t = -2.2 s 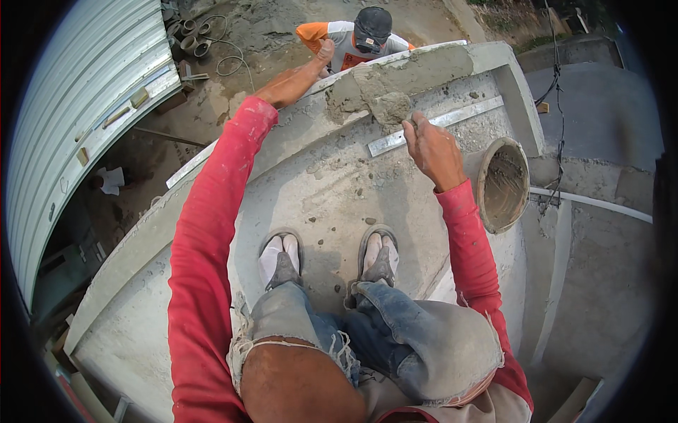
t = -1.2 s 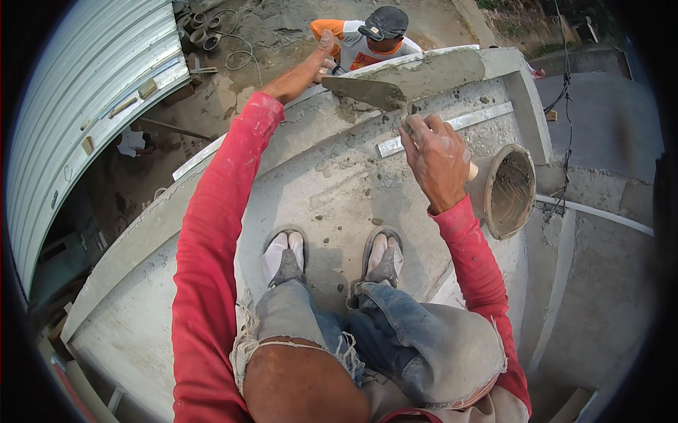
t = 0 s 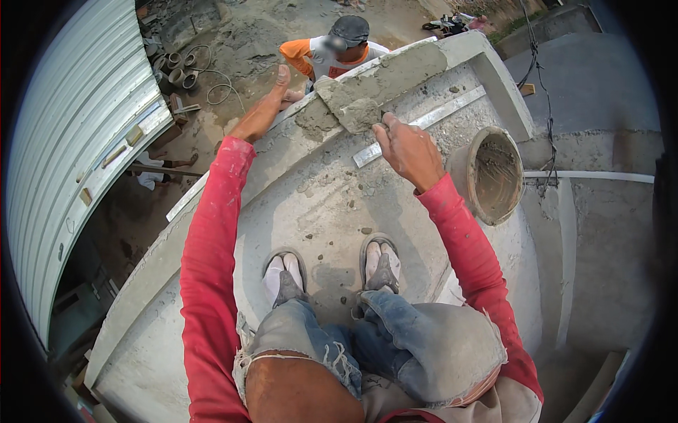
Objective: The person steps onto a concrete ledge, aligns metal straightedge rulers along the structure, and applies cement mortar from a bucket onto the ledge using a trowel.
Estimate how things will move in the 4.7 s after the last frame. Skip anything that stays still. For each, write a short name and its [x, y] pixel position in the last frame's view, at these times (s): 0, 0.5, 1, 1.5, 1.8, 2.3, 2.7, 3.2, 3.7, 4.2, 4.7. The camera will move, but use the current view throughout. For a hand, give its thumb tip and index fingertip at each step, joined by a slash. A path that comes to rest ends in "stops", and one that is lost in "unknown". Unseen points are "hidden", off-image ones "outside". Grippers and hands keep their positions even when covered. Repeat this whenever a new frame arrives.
pointed steel trowel with wooden handle: [359, 113] [418, 69] [361, 104] [344, 111] [333, 142] [323, 144] [374, 108] [407, 96] [320, 174] [349, 195] [389, 108]
left hand: [282, 69]/[300, 98] [287, 69]/[303, 97] [278, 65]/[304, 93] [269, 58]/[300, 90] [271, 61]/[305, 97] [268, 64]/[291, 91] [275, 62]/[303, 95] [280, 63]/[304, 95] [274, 67]/[297, 96] [278, 65]/[303, 95] [281, 70]/[299, 96]
right hand: [386, 124]/[395, 122] [431, 79]/[440, 72] [385, 115]/[394, 108] [367, 141]/[377, 135] [359, 154]/[369, 147] [346, 157]/[356, 153] [387, 121]/[395, 129] [423, 109]/[431, 109] [348, 186]/[356, 182] [369, 213]/[377, 213] [402, 127]/[400, 141]

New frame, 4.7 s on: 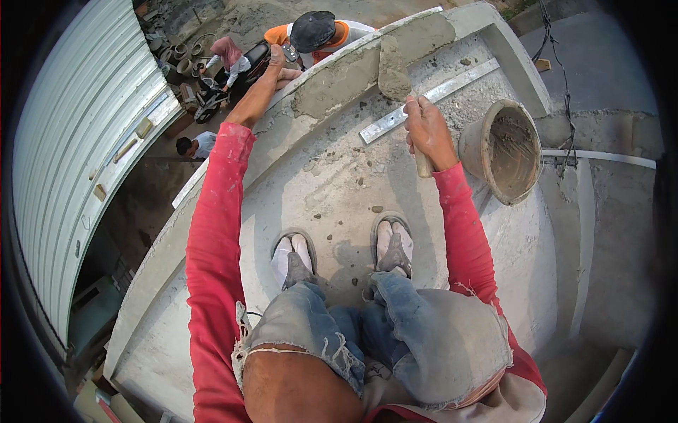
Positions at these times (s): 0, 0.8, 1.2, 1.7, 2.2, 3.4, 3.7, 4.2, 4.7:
pointed steel trowel with wooden handle: [394, 81] [390, 97] [424, 92] [418, 86] [352, 140] [362, 110] [369, 113] [355, 115] [428, 63]
right hand: [409, 100]/[407, 115] [399, 125]/[401, 129] [442, 121]/[452, 109] [435, 110]/[441, 116] [380, 150]/[389, 151] [380, 133]/[391, 132] [384, 136]/[394, 139] [370, 135]/[378, 139] [441, 74]/[448, 76]

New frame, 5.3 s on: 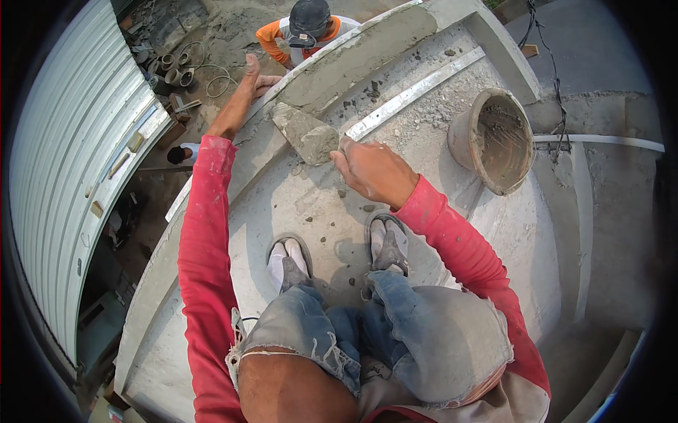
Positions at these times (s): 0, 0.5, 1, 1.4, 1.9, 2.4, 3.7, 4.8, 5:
pointed steel trowel with wooden handle: [316, 143] [506, 139] [474, 145] [492, 164] [440, 133] [376, 150] [312, 120] [321, 134] [305, 134]
long mortar-stained metal straightedge: [273, 92] [291, 71] [272, 81] [265, 95] [259, 99] [279, 90] [263, 99] [258, 104] [258, 103]
left hand: [247, 57]/[276, 82] [239, 61]/[270, 84] [229, 66]/[258, 87] [237, 63]/[267, 84] [258, 73]/[276, 81] [274, 95]/[285, 79] [243, 79]/[262, 92] stops
right hand: [342, 153]/[357, 154] [520, 158]/[525, 158] [484, 161]/[492, 163] [509, 169]/[509, 179] [474, 159]/[464, 162] [413, 170]/[406, 175] [337, 138]/[347, 129] [359, 149]/[365, 134] [337, 148]/[346, 135]

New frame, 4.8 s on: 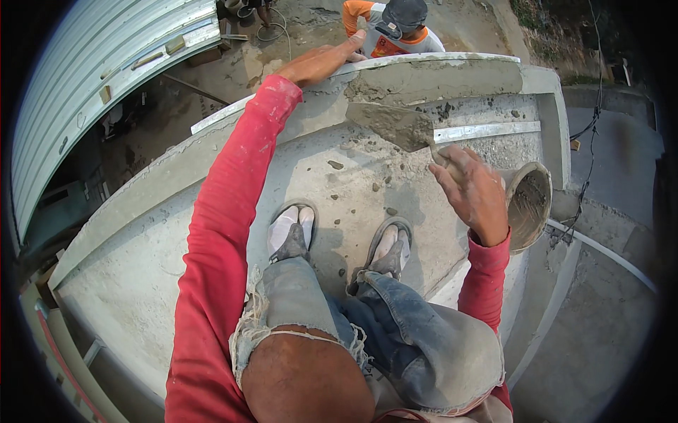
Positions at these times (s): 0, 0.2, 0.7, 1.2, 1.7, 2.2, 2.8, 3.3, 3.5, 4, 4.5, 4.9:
pointed steel trowel with wooden handle: [408, 128] [390, 119] [382, 113] [472, 94] [437, 87] [440, 89] [423, 92] [412, 125] [421, 114] [437, 94] [381, 115] [413, 107]
left hand: [364, 38]/[359, 59] [363, 34]/[363, 57] [360, 34]/[358, 56] [355, 35]/[352, 57] [355, 35]/[349, 55] [355, 32]/[353, 54] [355, 30]/[354, 55] [355, 31]/[355, 54] [354, 31]/[354, 55] [353, 30]/[356, 57] [352, 27]/[358, 57] [347, 30]/[348, 58]
right hand: [436, 160]/[445, 150] [413, 147]/[424, 140] [397, 136]/[406, 145] [476, 108]/[479, 116] [452, 118]/[460, 116] [451, 113]/[463, 105] [442, 112]/[451, 106] [434, 164]/[442, 154] [434, 156]/[444, 147] [442, 113]/[450, 116] [402, 132]/[407, 144] [431, 132]/[438, 130]

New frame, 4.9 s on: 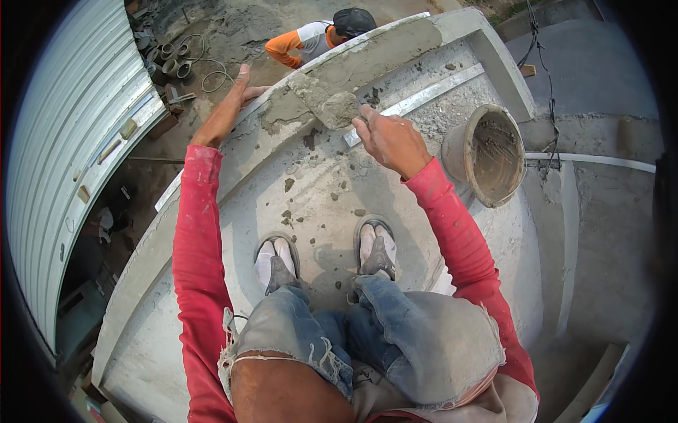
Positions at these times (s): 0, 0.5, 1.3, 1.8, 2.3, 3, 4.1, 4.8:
pointed steel trowel with wooden handle: [337, 109] [357, 92] [317, 127] [403, 62] [293, 65] [376, 35] [423, 51] [429, 64]
long mortar-stained metal straightedge: [266, 96] [269, 93] [264, 96] [271, 91] [204, 97] [178, 114] [195, 112] [184, 101]
left hand: [245, 68]/[266, 89] [247, 67]/[266, 87] [249, 70]/[270, 88] [257, 92]/[267, 87] [205, 99]/[213, 89] [170, 125]/[174, 105] [178, 153]/[177, 134] [167, 157]/[165, 137]
right hand: [361, 124]/[370, 119] [369, 103]/[376, 119] [352, 139]/[364, 142] [432, 65]/[441, 75] [295, 13]/outside [394, 30]/[410, 40] [435, 62]/[438, 71] [430, 84]/[426, 94]

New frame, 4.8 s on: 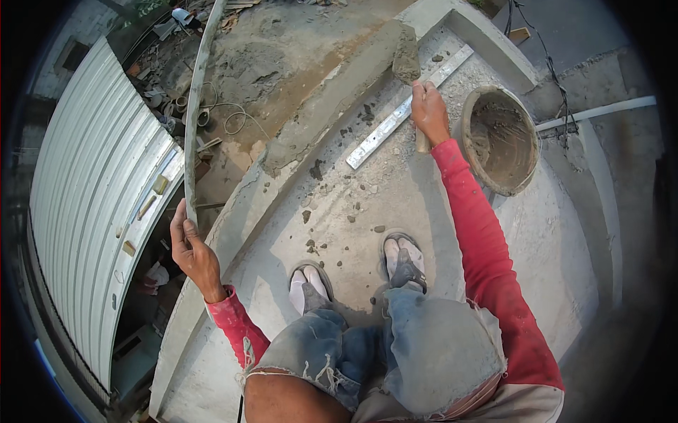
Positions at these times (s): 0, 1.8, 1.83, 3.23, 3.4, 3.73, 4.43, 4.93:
pointed steel trowel with wooden handle: [407, 66] [386, 84] [397, 71] [581, 177] [554, 187] [428, 215] [558, 166] hidden
long mortar-stained metal straightedge: [190, 169] [184, 199] [186, 198] [375, 206] [381, 200] [414, 181] [339, 236] [340, 245]
left hand: [187, 218]/[183, 201] [185, 234]/[181, 218] [185, 233]/[182, 217] [380, 221]/[378, 194] [375, 213]/[375, 185] [383, 218]/[382, 197] [345, 243]/[340, 235] [367, 265]/[344, 230]
right hand: [412, 86]/[414, 96] [402, 105]/[406, 119] [413, 86]/[415, 101] [549, 206]/[554, 200] [529, 216]/[536, 212] [442, 245]/[449, 233] [520, 190]/[515, 197] [498, 179]/[500, 184]

